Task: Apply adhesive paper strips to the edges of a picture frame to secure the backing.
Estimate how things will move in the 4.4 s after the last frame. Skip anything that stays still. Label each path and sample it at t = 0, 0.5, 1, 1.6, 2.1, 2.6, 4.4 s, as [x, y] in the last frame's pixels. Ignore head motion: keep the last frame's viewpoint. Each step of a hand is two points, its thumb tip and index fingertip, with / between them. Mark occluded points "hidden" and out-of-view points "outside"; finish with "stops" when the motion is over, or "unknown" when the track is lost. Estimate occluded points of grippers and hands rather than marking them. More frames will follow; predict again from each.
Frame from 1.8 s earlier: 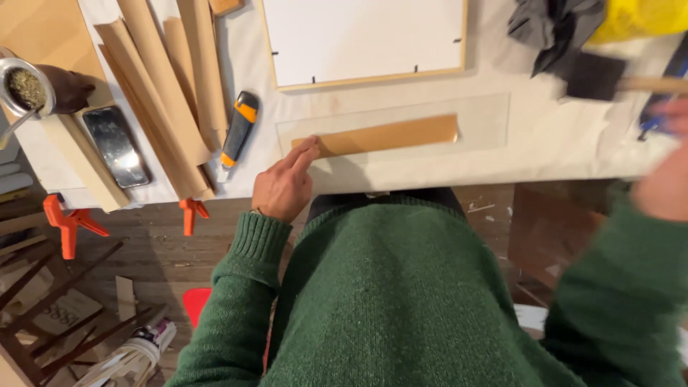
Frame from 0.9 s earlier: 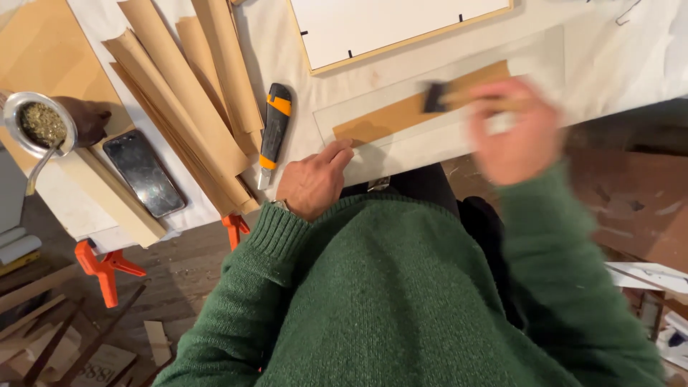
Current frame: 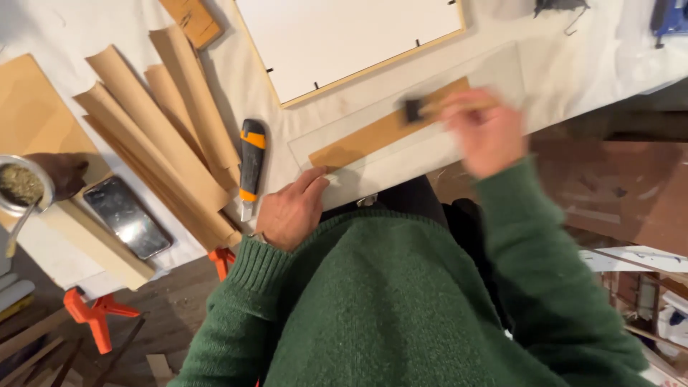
black foam brush with wooden handle: [435, 109] [503, 98] [459, 106] [407, 116] [371, 127] [296, 186] hidden
left hand: [317, 197]/[324, 183] [291, 200]/[289, 202] [310, 254]/[307, 251] [310, 224]/[304, 194] [317, 241]/[312, 235] [315, 242]/[305, 245] [370, 214]/[356, 222]
right hand: [478, 101]/[480, 94] [493, 101]/[494, 98] [353, 182]/[349, 170] [406, 132]/[405, 122] [377, 160]/[366, 148] [304, 204]/[299, 194] outside

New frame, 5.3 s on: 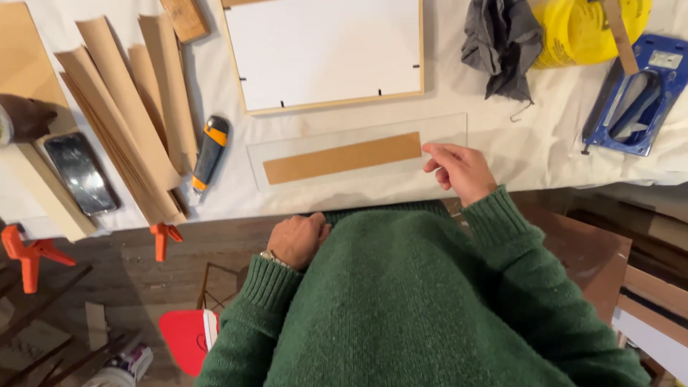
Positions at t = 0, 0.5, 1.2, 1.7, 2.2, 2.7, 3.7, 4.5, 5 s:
long brown paper strip: [342, 158] [342, 158] [323, 161] [281, 179] [303, 100] [320, 95] stops
left hand: [328, 226]/[316, 230] [307, 228]/[296, 231] [305, 226]/[294, 231] [296, 200]/[271, 173] [249, 116]/[248, 113] [259, 114]/[247, 118] [317, 150]/[274, 115] stops
right hand: [435, 151]/[423, 153] [427, 145]/[422, 147] [417, 148]/[410, 138] [334, 152]/[331, 145] [402, 86]/[409, 88] [408, 85]/[415, 86] [412, 80]/[420, 82] stops

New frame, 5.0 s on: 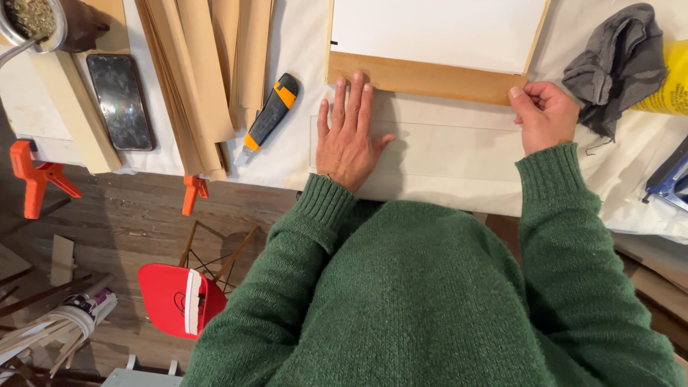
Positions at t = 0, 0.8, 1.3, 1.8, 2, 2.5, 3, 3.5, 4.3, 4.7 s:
long brown paper strip: [426, 80] [425, 79] [426, 78] [432, 75] [434, 73] [437, 72] [436, 68] [442, 69] [448, 70] [449, 70]
left hand: [393, 136]/[364, 84] [381, 129]/[351, 80] [405, 138]/[368, 85] [464, 157]/[447, 99] [452, 140]/[437, 85] [467, 134]/[447, 77] [495, 145]/[490, 89] [495, 147]/[495, 91] [508, 148]/[507, 91] [505, 149]/[509, 94]
right hand: [514, 90]/[518, 95] [512, 91]/[516, 95] [512, 90]/[516, 94] [517, 88]/[517, 93] [516, 87]/[517, 94] [516, 88]/[518, 94] [515, 94]/[526, 92] stops

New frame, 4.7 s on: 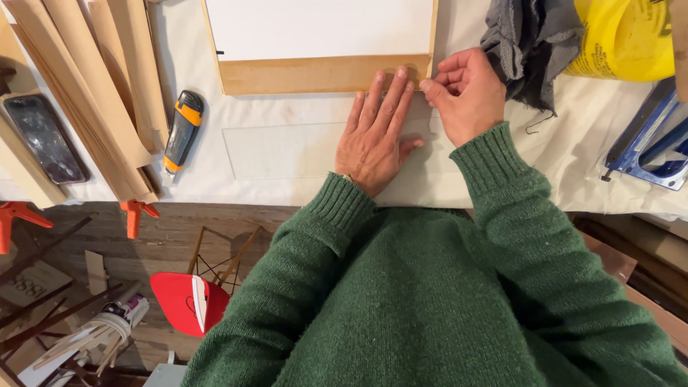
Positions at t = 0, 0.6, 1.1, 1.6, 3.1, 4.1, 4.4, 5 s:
gray cloth rag: [532, 43] [532, 43] [447, 13] [422, 76] [317, 75] [368, 85] [348, 93] [514, 98]
left hand: [421, 142]/[408, 82] [260, 135]/[198, 102] [176, 67]/[171, 66] [203, 22]/[205, 46] [191, 16]/[191, 43] [185, 14]/[188, 40] [186, 13]/[188, 38] outside/[187, 4]
right hand: [425, 83]/[444, 68] [437, 97]/[466, 72] [465, 41]/[455, 3] [408, 94]/[413, 70] [286, 76]/[298, 54] [335, 85]/[339, 60] [319, 94]/[322, 66] [499, 98]/[517, 95]

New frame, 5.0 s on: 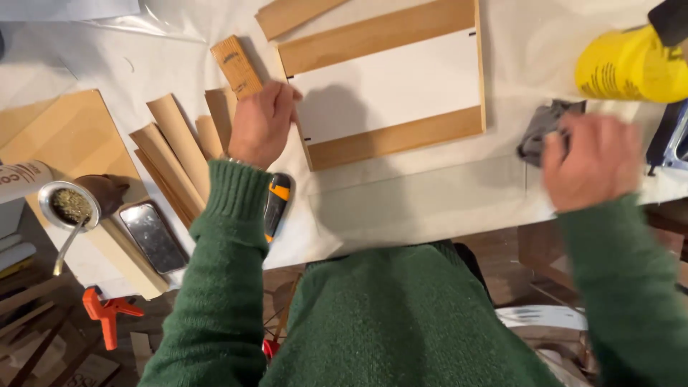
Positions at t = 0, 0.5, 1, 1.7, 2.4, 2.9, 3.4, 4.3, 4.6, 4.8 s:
black foam brush with wooden handle: [677, 32] [677, 32] [677, 32] [677, 32] [677, 32] [677, 32] [677, 32] [677, 32] outside [680, 30]
wooden picture frame with white backing: [385, 86] [397, 79] [397, 120] [377, 94] stops
gray cloth rag: [550, 131] [570, 139] stops
short brown paper strip: [298, 12] [298, 12] [298, 12] [298, 12] hidden hidden [402, 220] [405, 202] stops
left hand: [290, 94]/[298, 108] [399, 3]/outside [340, 121]/[319, 123] [280, 82]/[269, 60] [268, 32]/[263, 26] unknown
right hand: [555, 139]/[570, 135] [394, 142]/[387, 161] [452, 188]/[458, 196] [450, 150]/[460, 147] [513, 181]/[506, 178] [472, 215]/[473, 199] [426, 253]/[424, 226] [469, 191]/[487, 181] outside outside

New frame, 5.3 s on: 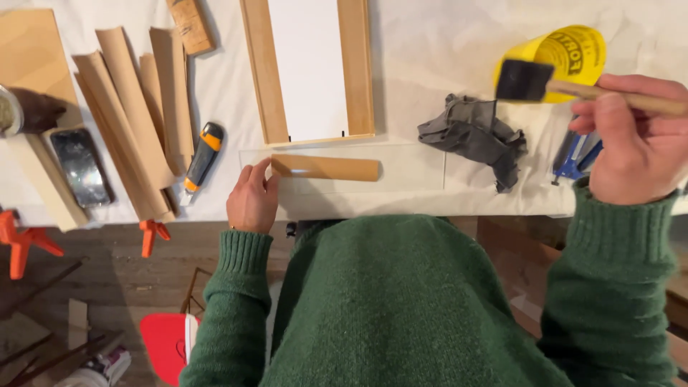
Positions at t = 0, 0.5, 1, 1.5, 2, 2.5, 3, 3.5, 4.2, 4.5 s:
black foam brush with wooden handle: [575, 90] [577, 56] [399, 136] [398, 161] [383, 150] [336, 169] [328, 169] [286, 165] [226, 178] [324, 163]
short brown paper strip: [325, 168] [329, 163] [314, 159] [306, 153] [300, 150] [286, 152] [277, 151] stops
left hand: [273, 176]/[268, 161] [266, 175]/[254, 178] [283, 197]/[266, 197] [271, 202]/[256, 195] [266, 202]/[250, 196] [261, 198]/[246, 194] [248, 191]/[236, 190] [209, 239]/[202, 241] [220, 264]/[226, 258] [221, 267]/[227, 260]
right hand: [605, 93]/[612, 78] [584, 69]/[590, 68] [404, 135]/[408, 144] [378, 155]/[382, 156] [367, 152]/[369, 156] [352, 167]/[355, 167] [312, 176]/[315, 170] [261, 193]/[253, 183] [240, 196]/[226, 183] [298, 182]/[289, 173]

